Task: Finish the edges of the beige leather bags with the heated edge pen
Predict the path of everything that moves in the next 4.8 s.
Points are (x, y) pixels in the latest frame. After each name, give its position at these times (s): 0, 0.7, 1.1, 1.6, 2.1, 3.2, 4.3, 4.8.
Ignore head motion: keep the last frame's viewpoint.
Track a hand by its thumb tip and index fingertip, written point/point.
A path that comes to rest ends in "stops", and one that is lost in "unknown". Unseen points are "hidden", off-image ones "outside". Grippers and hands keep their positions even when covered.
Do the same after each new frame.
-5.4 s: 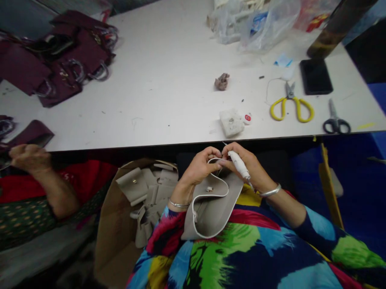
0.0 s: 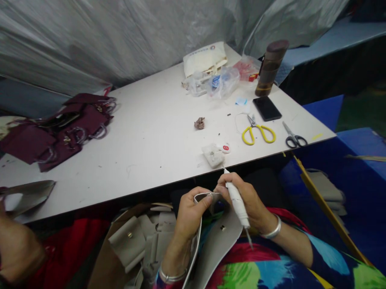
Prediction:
white heated edge pen: (238, 203) (243, 151) (234, 150) (238, 147) (239, 160) (240, 146) (236, 158) (232, 160)
beige leather bag: (212, 241) (209, 214) (213, 211) (212, 214) (217, 217) (206, 214) (209, 214) (211, 216)
left hand: (196, 196)/(194, 195) (195, 181)/(193, 186) (204, 182)/(201, 185) (205, 183)/(201, 186) (211, 186)/(207, 188) (198, 180)/(195, 183) (201, 180)/(197, 184) (202, 180)/(198, 183)
right hand: (199, 191)/(200, 188) (209, 152)/(211, 153) (205, 153)/(207, 153) (208, 151)/(209, 154) (210, 167)/(213, 174) (210, 147)/(211, 152) (206, 165)/(209, 171) (203, 167)/(206, 173)

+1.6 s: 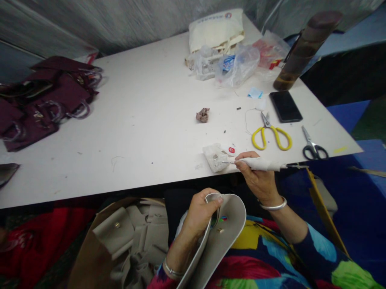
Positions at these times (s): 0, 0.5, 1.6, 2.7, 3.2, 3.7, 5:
white heated edge pen: (259, 164) (255, 178) (262, 163) (251, 174) (245, 176) (270, 224) (281, 251)
beige leather bag: (214, 239) (220, 244) (207, 238) (210, 241) (213, 243) (214, 247) outside
left hand: (208, 198)/(202, 199) (214, 203)/(208, 202) (200, 193)/(195, 194) (204, 196)/(198, 196) (206, 196)/(199, 195) unknown
right hand: (218, 161)/(218, 163) (217, 181)/(218, 187) (221, 157)/(220, 161) (213, 177)/(214, 183) (208, 180)/(210, 185) (219, 215)/(214, 210) (224, 226)/(220, 214)

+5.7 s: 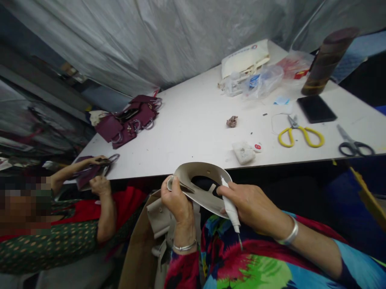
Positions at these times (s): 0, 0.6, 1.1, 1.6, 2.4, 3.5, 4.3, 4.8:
white heated edge pen: (230, 206) (236, 193) (245, 188) (249, 187) (245, 200) (282, 175) (273, 149) (266, 147)
beige leather bag: (202, 189) (207, 186) (206, 185) (209, 198) (194, 229) (184, 211) (231, 210) (231, 211)
left hand: (160, 176)/(157, 176) (165, 182)/(163, 181) (167, 186)/(164, 186) (168, 212)/(162, 211) (166, 194)/(164, 179) (180, 162)/(178, 163) (224, 180)/(223, 181) (223, 180)/(221, 181)
right hand: (209, 204)/(203, 198) (216, 192)/(209, 183) (211, 185)/(220, 180) (214, 183)/(223, 177) (206, 191)/(210, 190) (236, 164)/(232, 163) (236, 147)/(237, 151) (232, 148)/(234, 151)

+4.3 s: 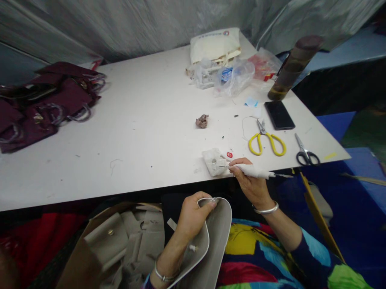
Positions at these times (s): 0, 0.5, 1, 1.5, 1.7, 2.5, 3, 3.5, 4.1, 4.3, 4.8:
white heated edge pen: (252, 171) (244, 167) (242, 182) (232, 181) (236, 183) (250, 166) (237, 161) (227, 183) (220, 184) (220, 190) (233, 213)
beige leather bag: (205, 245) (205, 246) (206, 253) (209, 257) (209, 256) (187, 245) (189, 251) (190, 254) (189, 257) (189, 257) (188, 264)
left hand: (197, 202)/(196, 202) (195, 201)/(193, 201) (198, 204)/(197, 203) (201, 208)/(200, 209) (201, 208)/(201, 209) (177, 195)/(173, 194) (180, 197)/(176, 196) (182, 200)/(178, 198) (181, 200)/(178, 199) (180, 200)/(177, 199) (180, 203)/(177, 201)
right hand: (213, 166)/(212, 167) (207, 164)/(208, 167) (204, 186)/(205, 191) (198, 190)/(204, 196) (201, 189)/(206, 198) (213, 163)/(213, 166) (203, 163)/(206, 166) (189, 191)/(191, 194) (183, 194)/(185, 195) (183, 202)/(185, 202) (189, 210)/(185, 207)

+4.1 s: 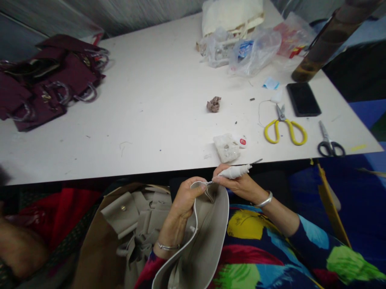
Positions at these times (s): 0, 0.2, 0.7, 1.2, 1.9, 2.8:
white heated edge pen: (235, 171) (235, 177) (249, 200) (227, 199) (241, 202) (239, 210)
beige leather bag: (199, 237) (199, 237) (199, 243) (211, 253) (217, 262) (218, 260)
left hand: (192, 185)/(187, 184) (191, 185)/(186, 183) (190, 188)/(186, 186) (189, 190)/(189, 189) (200, 195)/(199, 192) (196, 187)/(200, 192)
right hand: (194, 179)/(196, 180) (194, 187)/(196, 187) (201, 195)/(196, 192) (193, 197)/(196, 191) (201, 196)/(204, 193) (203, 195)/(205, 200)

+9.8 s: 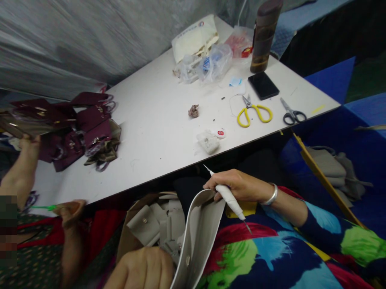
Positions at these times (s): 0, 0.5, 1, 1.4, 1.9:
white heated edge pen: (229, 200) (226, 197) (225, 194) (222, 195) (217, 189)
beige leather bag: (198, 237) (199, 234) (202, 238) (189, 239) (199, 232)
right hand: (196, 199)/(192, 193) (194, 192)/(192, 189) (187, 193)/(191, 186) (185, 187)/(190, 185) (189, 181)/(191, 180)

